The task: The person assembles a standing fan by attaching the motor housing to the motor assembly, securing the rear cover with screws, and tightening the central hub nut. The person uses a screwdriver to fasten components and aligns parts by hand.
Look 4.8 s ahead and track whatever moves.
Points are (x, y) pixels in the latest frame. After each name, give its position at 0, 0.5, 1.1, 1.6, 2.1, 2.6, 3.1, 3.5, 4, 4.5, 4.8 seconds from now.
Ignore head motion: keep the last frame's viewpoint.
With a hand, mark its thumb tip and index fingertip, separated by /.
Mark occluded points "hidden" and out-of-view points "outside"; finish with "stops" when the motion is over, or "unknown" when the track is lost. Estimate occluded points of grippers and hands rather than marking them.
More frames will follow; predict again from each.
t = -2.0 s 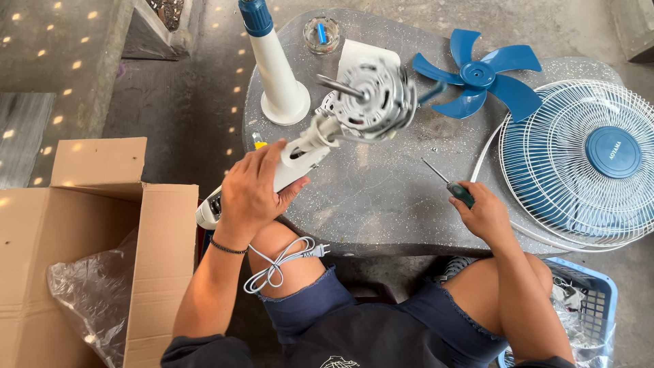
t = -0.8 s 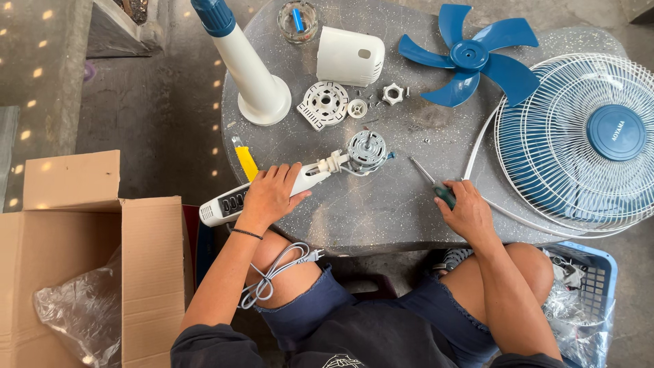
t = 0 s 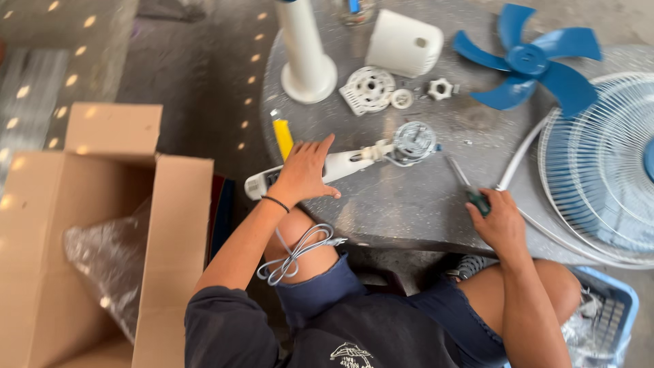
left hand: (336, 198)/(330, 136) (250, 191)/(242, 173) (270, 186)/(241, 161) (336, 188)/(337, 149) (332, 189)/(333, 141) (334, 186)/(334, 145) (336, 185)/(335, 147) (336, 190)/(333, 140) (335, 189)/(327, 140) outside outside

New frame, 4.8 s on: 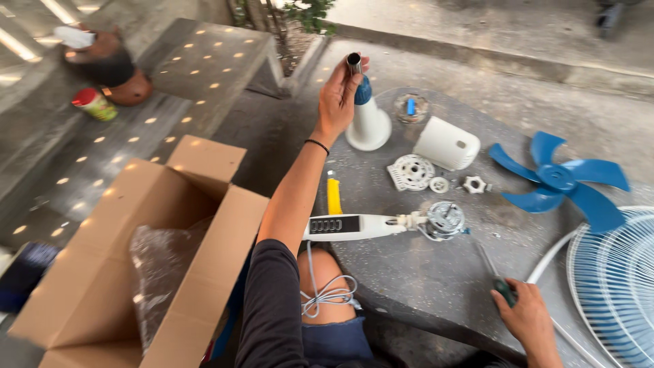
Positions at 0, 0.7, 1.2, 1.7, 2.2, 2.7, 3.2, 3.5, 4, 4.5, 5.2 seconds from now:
white fan stand pole with blue collar: (365, 105) (313, 132) (356, 127) (328, 154) (352, 154) (360, 137) (352, 150) (353, 150) (382, 143) (380, 142) (373, 116)
left hand: (360, 77)/(359, 54) (389, 132)/(393, 122) (390, 166)/(381, 157) (405, 154)/(394, 150) (413, 159)/(386, 165) (437, 128)/(414, 119) (429, 134)/(426, 107) (425, 133)/(412, 118) (415, 166)/(391, 165) (417, 173)/(391, 166) (398, 83)/(380, 82)
right hand: (494, 293)/(509, 279) (495, 288)/(511, 275) (496, 290)/(513, 277) (496, 289)/(514, 275) (497, 290)/(514, 276) (499, 288)/(517, 274) (498, 287)/(516, 274) (499, 288)/(518, 275) (500, 287)/(517, 274) (503, 288)/(520, 275) (508, 297)/(523, 284)

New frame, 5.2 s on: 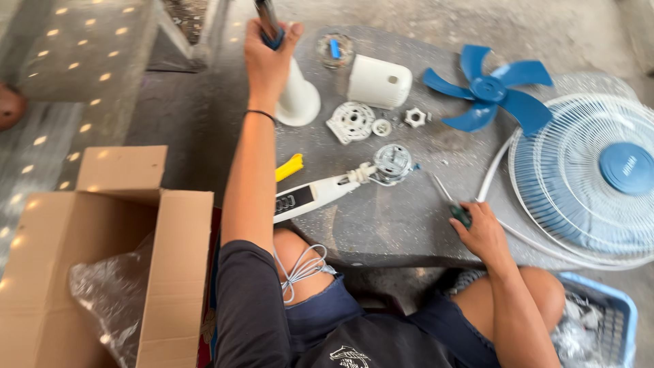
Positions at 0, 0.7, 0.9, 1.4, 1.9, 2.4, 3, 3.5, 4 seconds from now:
small metal bolt: (429, 117) (429, 117) (429, 117) (427, 121) (434, 135) (479, 161) (478, 182) (476, 187) (427, 215)
small metal bolt: (445, 163) (445, 163) (445, 163) (445, 163) (445, 163) (445, 163) (442, 158) (440, 154) (412, 207)
left hand: (298, 29)/(279, 32) (289, 61)/(267, 45) (302, 71)/(253, 38) (240, 224)/(220, 203) (234, 256)/(220, 242) (415, 229)/(416, 215) (443, 159)/(442, 159) (440, 165)/(437, 164) (416, 210)/(407, 202)
right hand: (453, 220)/(463, 205) (453, 220)/(463, 203) (454, 218)/(466, 203) (430, 137)/(425, 121) (429, 139)/(435, 137) (476, 166)/(477, 162) (484, 184)/(488, 179) (480, 186)/(479, 183) (431, 218)/(428, 209)

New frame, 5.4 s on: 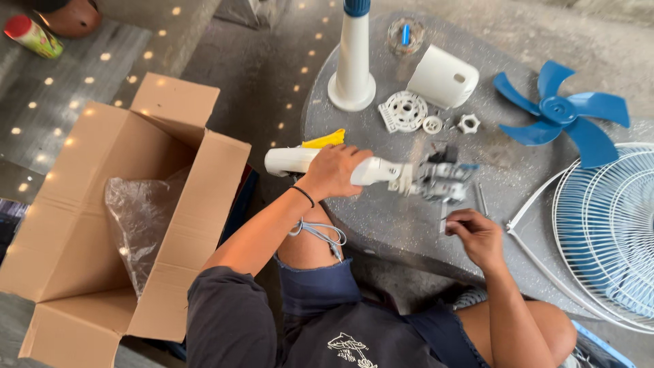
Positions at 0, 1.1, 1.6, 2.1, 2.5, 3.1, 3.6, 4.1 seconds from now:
white fan control housing with motor and cord: (358, 169) (332, 177) (324, 182) (321, 171) (313, 176) (284, 176) (292, 175) (322, 165)
small metal bolt: (443, 221) (428, 231) (419, 234) (410, 236) (413, 228) (417, 215) hidden hidden
small metal bolt: (443, 228) (433, 231) (442, 188) (476, 191) stops
left hand: (361, 185)/(370, 156) (313, 177)/(329, 152) (307, 193)/(326, 167) (300, 179)/(312, 150) (284, 173)/(294, 144) (254, 174)/(260, 147) (267, 170)/(286, 155) (302, 146)/(325, 148)
right hand: (450, 223)/(451, 220) (433, 225)/(430, 221) (438, 200)/(439, 195) (419, 235)/(415, 229) (380, 263)/(386, 225) (426, 224)/(421, 216) (409, 210)/(403, 198) (437, 201)/(434, 196)

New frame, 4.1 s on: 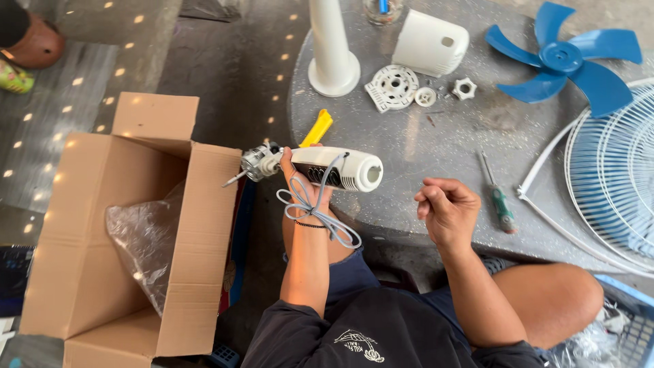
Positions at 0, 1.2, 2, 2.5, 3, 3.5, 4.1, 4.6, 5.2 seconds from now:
small metal bolt: hidden (391, 168) (401, 179) (407, 179) (411, 184) (411, 186) (412, 188) (411, 186) (405, 184)
left hand: (283, 148)/(307, 146) (289, 148)/(309, 150) (299, 150)/(314, 153) (298, 147)/(311, 147) (300, 145)/(313, 145) (300, 145)/(310, 143) (298, 146)/(311, 143) (298, 143)/(312, 141) (301, 133)/(309, 135)
right hand: (430, 184)/(426, 179) (395, 175)/(393, 166) (404, 186)/(404, 175) (411, 184)/(411, 175) (413, 183)/(415, 182) (415, 185)/(417, 184) (418, 187)/(417, 184) (417, 183)/(414, 183) (412, 181)/(410, 181)

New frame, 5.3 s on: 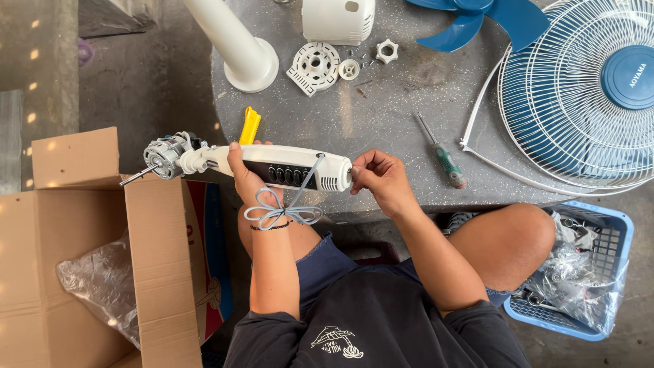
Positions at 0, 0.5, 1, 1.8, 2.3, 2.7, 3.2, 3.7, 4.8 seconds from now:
white fan control housing with motor and cord: (255, 163) (257, 156) (253, 151) (249, 161) (249, 159) (241, 154) (242, 146) (231, 137) (239, 108)
small metal bolt: (373, 187) (373, 187) (373, 187) (373, 187) (373, 187) (378, 186) (356, 185) (320, 188) (326, 157)
left hand: (231, 145)/(246, 143) (231, 134)/(248, 135) (228, 138)/(250, 129) (240, 149)/(252, 139) (242, 149)/(253, 140) (234, 141)/(250, 135) (232, 132)/(248, 125) (218, 123)/(243, 118) (224, 96)/(246, 88)
right hand: (355, 170)/(354, 169) (339, 190)/(341, 153) (311, 199)/(321, 151) (346, 217)/(349, 206) (350, 216)/(361, 201) (366, 191)/(376, 177) (361, 190)/(362, 183) (326, 191)/(319, 182) (330, 155)/(321, 149)

